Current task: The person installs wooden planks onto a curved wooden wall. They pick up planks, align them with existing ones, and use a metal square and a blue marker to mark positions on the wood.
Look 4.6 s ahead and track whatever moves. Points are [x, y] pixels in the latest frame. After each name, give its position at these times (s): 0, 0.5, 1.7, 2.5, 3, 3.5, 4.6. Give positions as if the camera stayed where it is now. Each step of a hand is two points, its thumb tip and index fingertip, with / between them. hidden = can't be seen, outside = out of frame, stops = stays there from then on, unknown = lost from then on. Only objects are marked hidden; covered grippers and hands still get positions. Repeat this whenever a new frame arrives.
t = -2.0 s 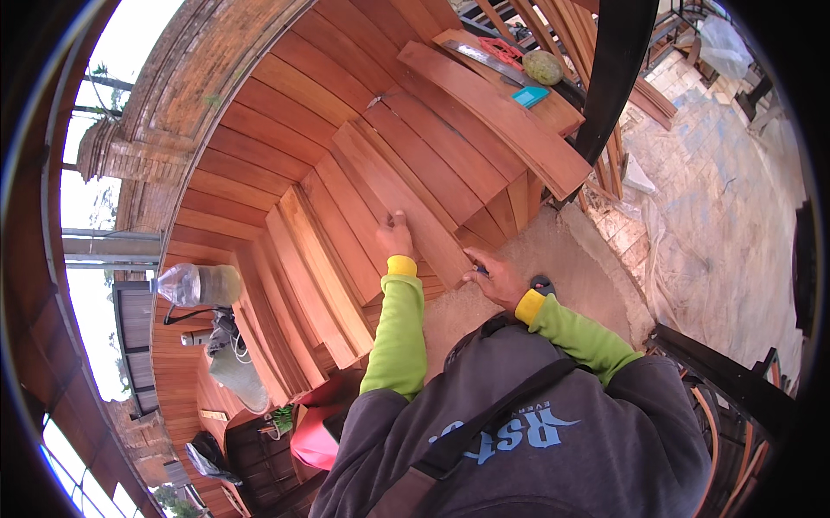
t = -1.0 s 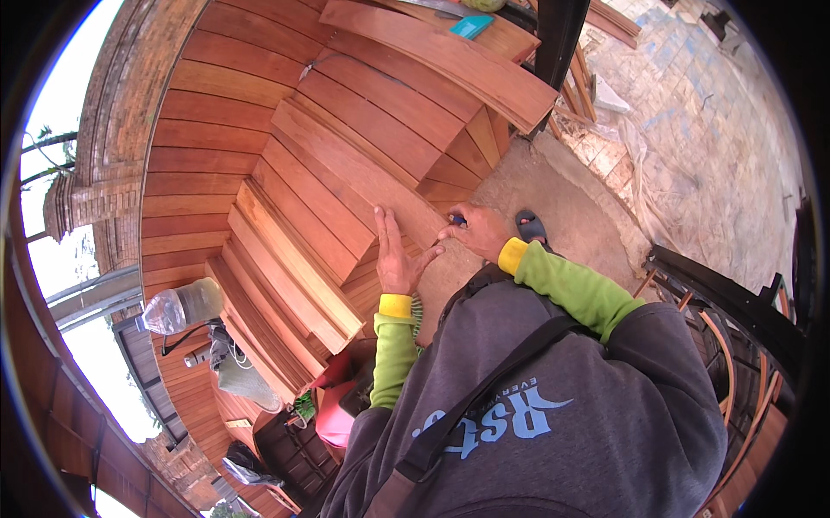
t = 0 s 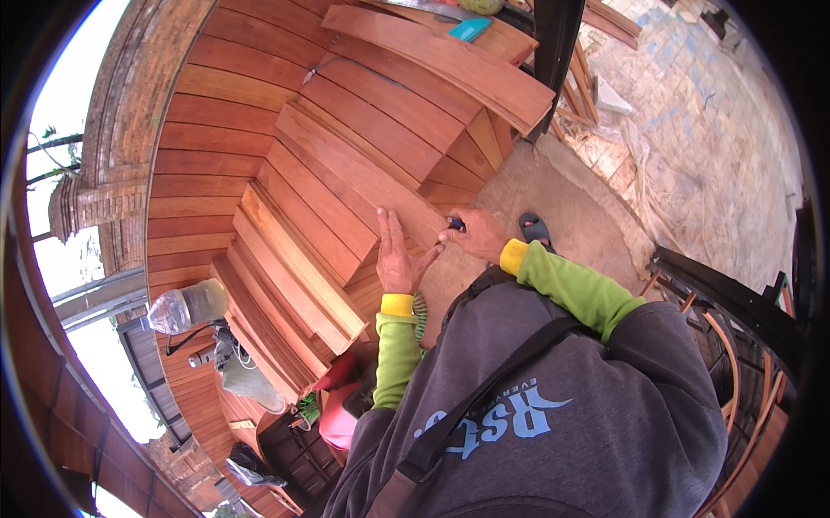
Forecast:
reddish-brown wooden plank: [358, 172] [353, 172] [365, 166] [362, 168] [359, 169] [359, 172] [368, 186]
blue marker: [455, 224] [452, 220] [472, 230] [472, 231] [457, 250] [454, 263] [469, 262]
left hand: [441, 247]/[390, 210] [440, 242]/[391, 210] [316, 115]/[296, 129] [311, 113]/[292, 135] [312, 110]/[293, 138] [311, 111]/[288, 140] [309, 113]/[282, 140]
right hand: [440, 235]/[451, 223] [437, 224]/[451, 225] [455, 237]/[466, 238] [454, 240]/[465, 237] [443, 267]/[447, 210] [445, 266]/[451, 215] [451, 265]/[457, 224]

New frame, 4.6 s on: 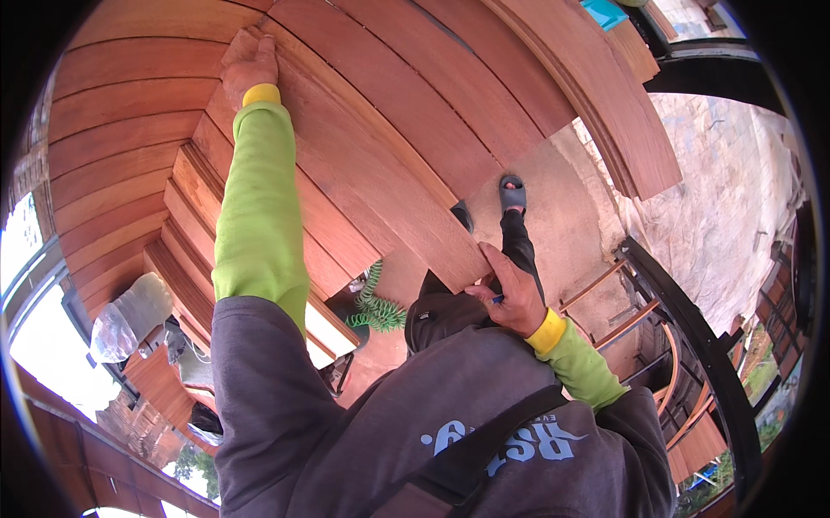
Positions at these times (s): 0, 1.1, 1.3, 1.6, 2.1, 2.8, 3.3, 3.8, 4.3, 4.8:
reddish-brown wooden plank: [363, 168] [359, 153] [357, 147] [359, 163] [356, 166] [354, 157] [354, 137] [369, 130] [372, 134] [367, 138]
blue marker: [495, 298] [477, 294] [480, 291] [482, 294] [473, 296] [472, 294] [479, 287] [421, 108] [263, 9] [301, 44]
left hand: [273, 41]/[228, 78] [277, 40]/[233, 79] [280, 38]/[237, 76] [269, 36]/[234, 74] [269, 37]/[228, 71] [276, 40]/[232, 78] [269, 48]/[248, 77] [273, 48]/[251, 78] [278, 47]/[247, 76] [275, 50]/[244, 81]
right hand: [470, 293]/[485, 246] [457, 289]/[486, 242] [458, 290]/[487, 242] [456, 295]/[489, 245] [455, 288]/[489, 245] [452, 290]/[485, 240] [456, 285]/[487, 239] [416, 83]/[397, 76] [256, 9]/[259, 12] [300, 51]/[303, 52]

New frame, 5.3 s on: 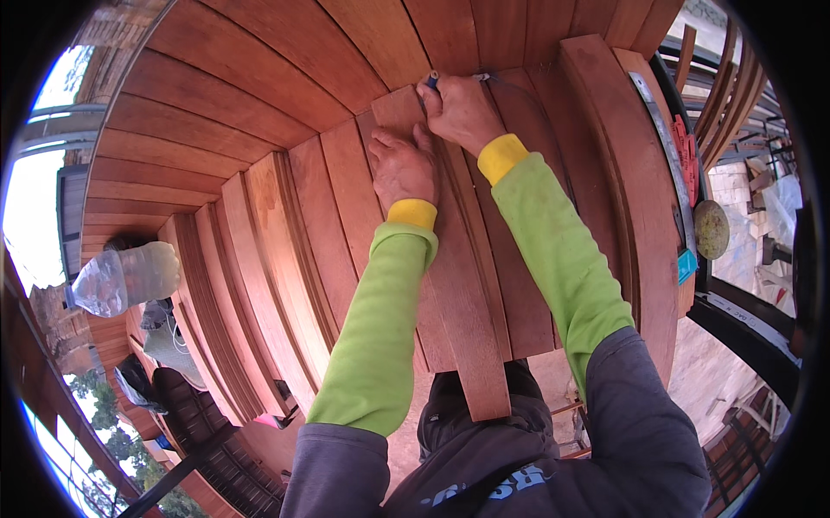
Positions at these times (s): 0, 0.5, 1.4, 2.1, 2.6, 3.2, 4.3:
reddish-brown wooden plank: [453, 256] [437, 262] [435, 267] [441, 250] [462, 251] [406, 259] [464, 284]
blue marker: [432, 82] [477, 218] [432, 102] [482, 221] [424, 76] [545, 442] [505, 454]
left hand: [420, 126]/[380, 135] [415, 125]/[376, 137] [416, 123]/[373, 133] [413, 118]/[378, 134] [422, 123]/[386, 135] [405, 112]/[356, 128] [415, 315]/[444, 309]
right hand: [426, 92]/[430, 96] [471, 224]/[473, 220] [431, 120]/[438, 124] [482, 229]/[479, 213] [425, 73]/[424, 76] [540, 435]/[540, 430] [484, 458]/[481, 443]

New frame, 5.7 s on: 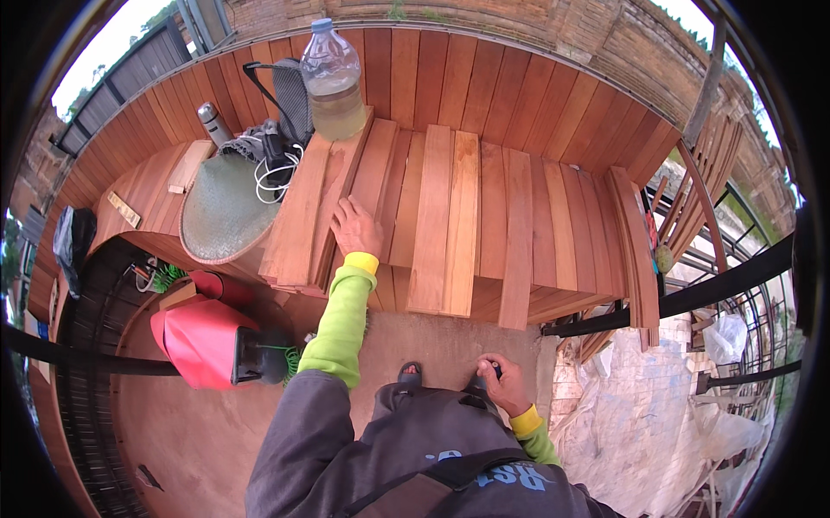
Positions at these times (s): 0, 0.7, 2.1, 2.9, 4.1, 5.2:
blue marker: [495, 370] [477, 357] [468, 362] [461, 360] [505, 380] hidden
left hand: [377, 229]/[354, 207] [363, 274]/[363, 255] [381, 225]/[383, 206] [374, 285]/[369, 264] [458, 372]/[466, 363] [538, 371]/[538, 361]
right hand: [479, 364]/[478, 363] [465, 352]/[466, 353] [455, 356]/[455, 356] [448, 355]/[449, 355] [500, 373]/[497, 368] [631, 322]/[655, 307]

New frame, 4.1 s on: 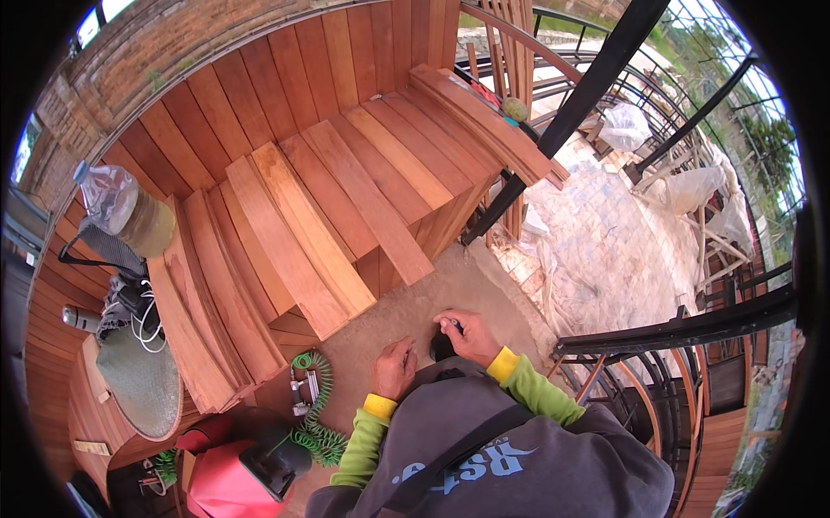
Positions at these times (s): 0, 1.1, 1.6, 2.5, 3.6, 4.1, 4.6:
reddish-brown wooden plank with dark spot: [486, 119] [472, 121] [474, 118] [339, 238] [430, 424] [413, 467] [428, 482]
blue marker: [454, 324] hidden [537, 156] hidden [502, 235] [463, 249] [455, 271]
left hand: [411, 350]/[411, 337] [477, 289]/[469, 282] [485, 247]/[478, 246] [373, 251]/[380, 188] [437, 490]/[389, 460] [431, 440]/[405, 450] [452, 421]/[438, 436]
right hand: [444, 322]/[438, 320] [525, 181]/[537, 152] [524, 161]/[532, 162] [505, 244]/[475, 207] [488, 246]/[483, 256] [449, 263]/[449, 272] [443, 287]/[445, 295]

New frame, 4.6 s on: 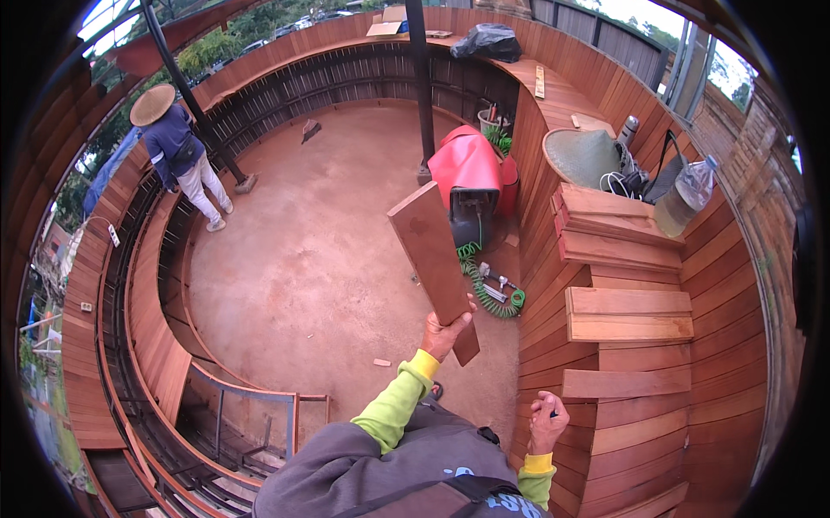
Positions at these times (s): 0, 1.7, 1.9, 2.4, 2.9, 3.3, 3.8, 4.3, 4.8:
reddish-brown wooden plank with dark spot: [438, 265] [477, 338] [484, 348] [476, 347] [446, 325] [442, 323] [437, 320] [472, 335] [463, 337]
blue marker: [552, 413] [520, 438] [509, 442] [509, 442] [510, 442] [527, 431] [537, 436] [565, 423] [546, 412]
left hand: [471, 316]/[470, 299] [409, 292]/[443, 256] [452, 326]/[452, 258] [458, 326]/[447, 265] [369, 268]/[373, 238] [355, 265]/[392, 227] [338, 254]/[383, 226] [356, 275]/[398, 260] [380, 275]/[418, 271]
right hand: [551, 395]/[540, 396] [537, 417]/[531, 420] [523, 420]/[519, 425] [512, 425]/[509, 426] [514, 422]/[514, 412] [520, 421]/[524, 410] [532, 423]/[541, 411] [561, 400]/[572, 377] [541, 391]/[543, 368]

